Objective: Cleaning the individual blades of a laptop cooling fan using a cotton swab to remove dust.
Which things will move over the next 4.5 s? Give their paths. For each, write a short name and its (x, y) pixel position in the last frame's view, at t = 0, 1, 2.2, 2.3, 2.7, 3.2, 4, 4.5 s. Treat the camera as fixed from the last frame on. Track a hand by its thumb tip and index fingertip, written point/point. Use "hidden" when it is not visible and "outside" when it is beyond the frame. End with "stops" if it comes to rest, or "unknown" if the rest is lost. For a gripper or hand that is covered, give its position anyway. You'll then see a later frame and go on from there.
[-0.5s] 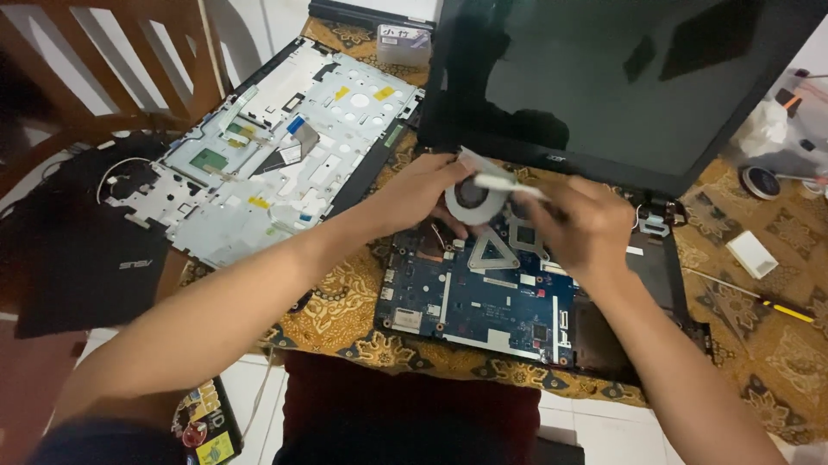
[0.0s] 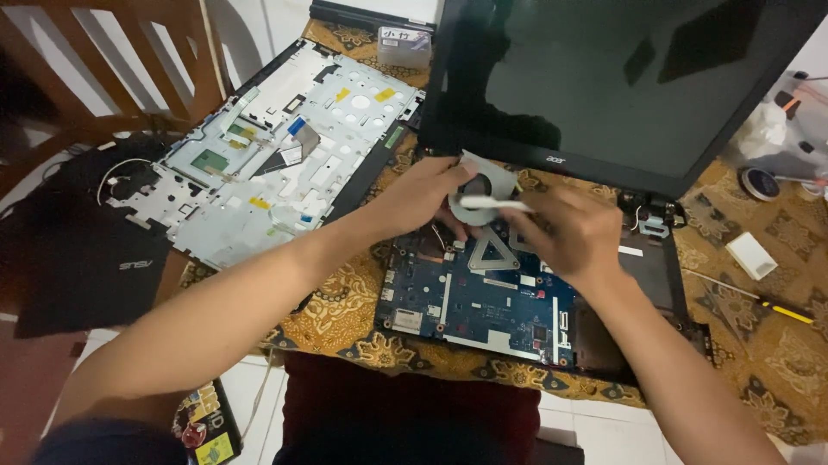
white toothbrush: (507, 204) (531, 178) (519, 193) (530, 177) (514, 204) (517, 204) (520, 199) (513, 206)
left hand: (467, 169)/(484, 163) (470, 167)/(486, 167) (465, 166)/(479, 161) (462, 165)/(480, 163) (459, 168)/(480, 175) (469, 172)/(479, 173) (466, 172)/(454, 140) (461, 171)/(471, 157)
right hand: (510, 209)/(520, 203) (536, 185)/(544, 186) (522, 195)/(530, 192) (530, 185)/(540, 183) (517, 206)/(525, 200) (519, 204)/(526, 200) (521, 203)/(529, 197) (515, 209)/(522, 202)

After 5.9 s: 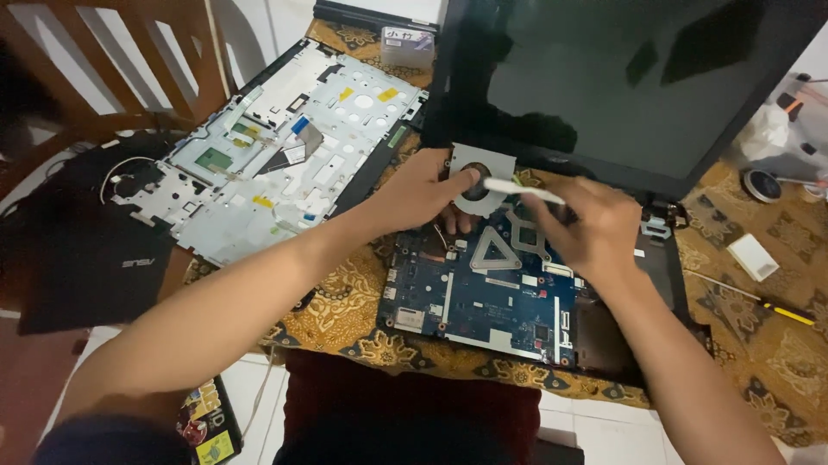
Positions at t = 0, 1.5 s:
left hand: (464, 175)/(467, 159) (470, 176)/(480, 186)

